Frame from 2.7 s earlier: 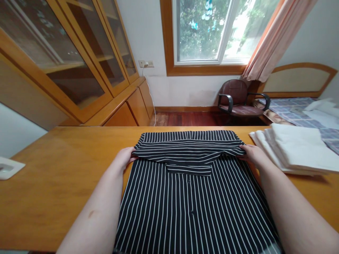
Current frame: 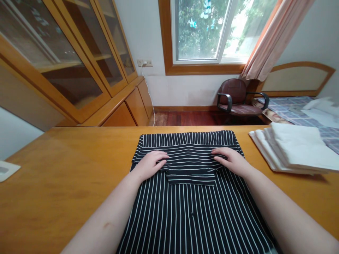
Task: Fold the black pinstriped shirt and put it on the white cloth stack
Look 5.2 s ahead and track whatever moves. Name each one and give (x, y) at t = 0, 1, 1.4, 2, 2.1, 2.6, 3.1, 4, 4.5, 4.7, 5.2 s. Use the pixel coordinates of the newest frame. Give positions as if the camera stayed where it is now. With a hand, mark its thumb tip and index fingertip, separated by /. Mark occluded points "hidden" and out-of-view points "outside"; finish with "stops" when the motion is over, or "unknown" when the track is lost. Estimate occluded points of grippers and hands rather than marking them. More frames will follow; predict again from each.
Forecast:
black pinstriped shirt: (192, 188) (192, 191) (191, 189) (192, 189) (192, 189) (191, 189) (191, 188) (192, 185) (192, 184) (193, 183) (194, 177)
left hand: (165, 162)/(170, 158) (163, 151)/(159, 139) (189, 144)/(189, 135) (189, 145)/(188, 135) (189, 145)/(188, 135) (174, 140)/(173, 133) (154, 135)/(150, 130) (155, 134)/(151, 128) (152, 135)/(153, 131) (152, 133)/(153, 132) (142, 154)/(144, 151)
right hand: (215, 159)/(211, 155) (213, 152)/(215, 138) (188, 145)/(190, 134) (218, 136)/(229, 131) (210, 136)/(218, 128) unknown

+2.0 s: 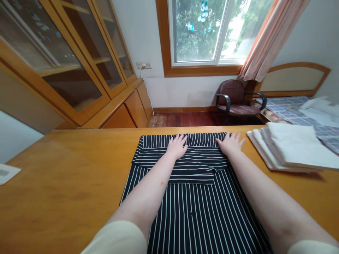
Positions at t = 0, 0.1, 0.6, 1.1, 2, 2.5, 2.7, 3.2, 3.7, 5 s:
black pinstriped shirt: (191, 189) (191, 189) (190, 189) (190, 189) (191, 185) (191, 184) (192, 183) (192, 176) (189, 169) (188, 156)
left hand: (188, 145)/(187, 136) (188, 145)/(186, 135) (173, 141)/(172, 134) (153, 137)/(149, 131) (154, 135)/(150, 129) (151, 137)/(152, 132) (151, 134)/(152, 133) (141, 155)/(143, 152) (146, 161)/(152, 150) (145, 157)/(141, 153)
right hand: (216, 136)/(226, 131) (208, 136)/(216, 128) unknown

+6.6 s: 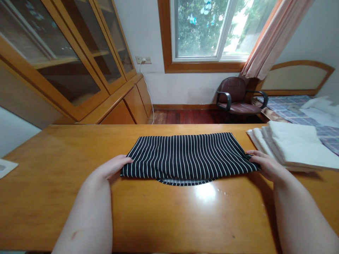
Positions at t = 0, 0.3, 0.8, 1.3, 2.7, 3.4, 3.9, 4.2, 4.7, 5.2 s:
left hand: (136, 162)/(133, 164) (140, 159)/(141, 161) (137, 154)/(132, 155) (141, 137)/(140, 139) (166, 143)/(160, 135) unknown
right hand: (247, 160)/(245, 153) (244, 156)/(244, 155) (241, 156)/(247, 154) (231, 134)/(233, 137) (207, 142)/(211, 134) (182, 155)/(185, 145) (212, 159)/(216, 148) (225, 154)/(230, 145) stops

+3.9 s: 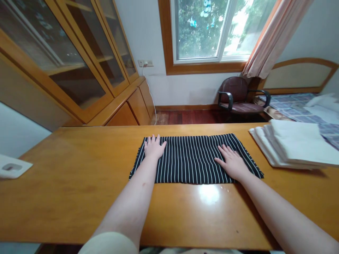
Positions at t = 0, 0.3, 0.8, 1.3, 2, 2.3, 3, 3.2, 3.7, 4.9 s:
black pinstriped shirt: (192, 159) (192, 158) (193, 158) (192, 158) (191, 159) (193, 159) (215, 155) (215, 156) stops
left hand: (165, 141)/(158, 135) (164, 139)/(157, 134) (194, 164)/(192, 152) (152, 151)/(142, 144) (144, 164)/(138, 163) (144, 163)/(140, 162) (213, 169)/(209, 157) (208, 177)/(207, 162) (188, 166)/(188, 163) (200, 181)/(200, 166)
right hand: (215, 158)/(219, 147) (227, 153)/(233, 144) (227, 153)/(233, 144) (227, 153)/(233, 144) (194, 169)/(194, 153) (193, 172)/(193, 154) (209, 149)/(204, 143) (203, 153)/(205, 144) (202, 156)/(203, 148) (188, 135)/(193, 140)

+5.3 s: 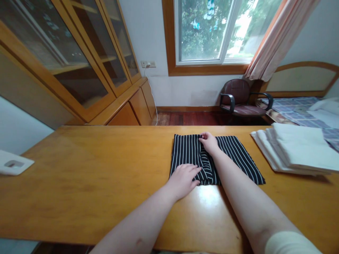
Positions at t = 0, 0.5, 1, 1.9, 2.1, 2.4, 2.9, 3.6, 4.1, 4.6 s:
left hand: (199, 183)/(202, 169) (202, 182)/(203, 167) (201, 182)/(203, 169) (176, 137)/(177, 132) (176, 138)/(177, 133) (181, 140)/(184, 138) (195, 166)/(195, 154) (199, 180)/(206, 170) (202, 196)/(206, 176) (188, 167)/(189, 154)

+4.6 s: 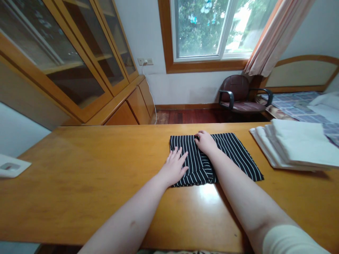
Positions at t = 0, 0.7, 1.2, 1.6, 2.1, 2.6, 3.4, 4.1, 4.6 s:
black pinstriped shirt: (213, 159) (213, 159) (213, 159) (212, 158) (212, 158) (211, 155) (204, 153) (197, 152) (194, 156)
left hand: (187, 166)/(187, 153) (192, 171)/(187, 153) (192, 171)/(188, 154) (177, 154)/(171, 145) (177, 158)/(178, 155) (176, 155)/(178, 151) (177, 164)/(176, 142) (174, 152)/(175, 147) (173, 149)/(172, 154)
right hand: (196, 138)/(195, 136) (185, 148)/(184, 138) (197, 175)/(194, 161) (197, 175)/(196, 159) (195, 178)/(197, 158) (202, 177)/(194, 165) (216, 161)/(215, 159) (218, 154)/(216, 151) (214, 152)/(213, 148)

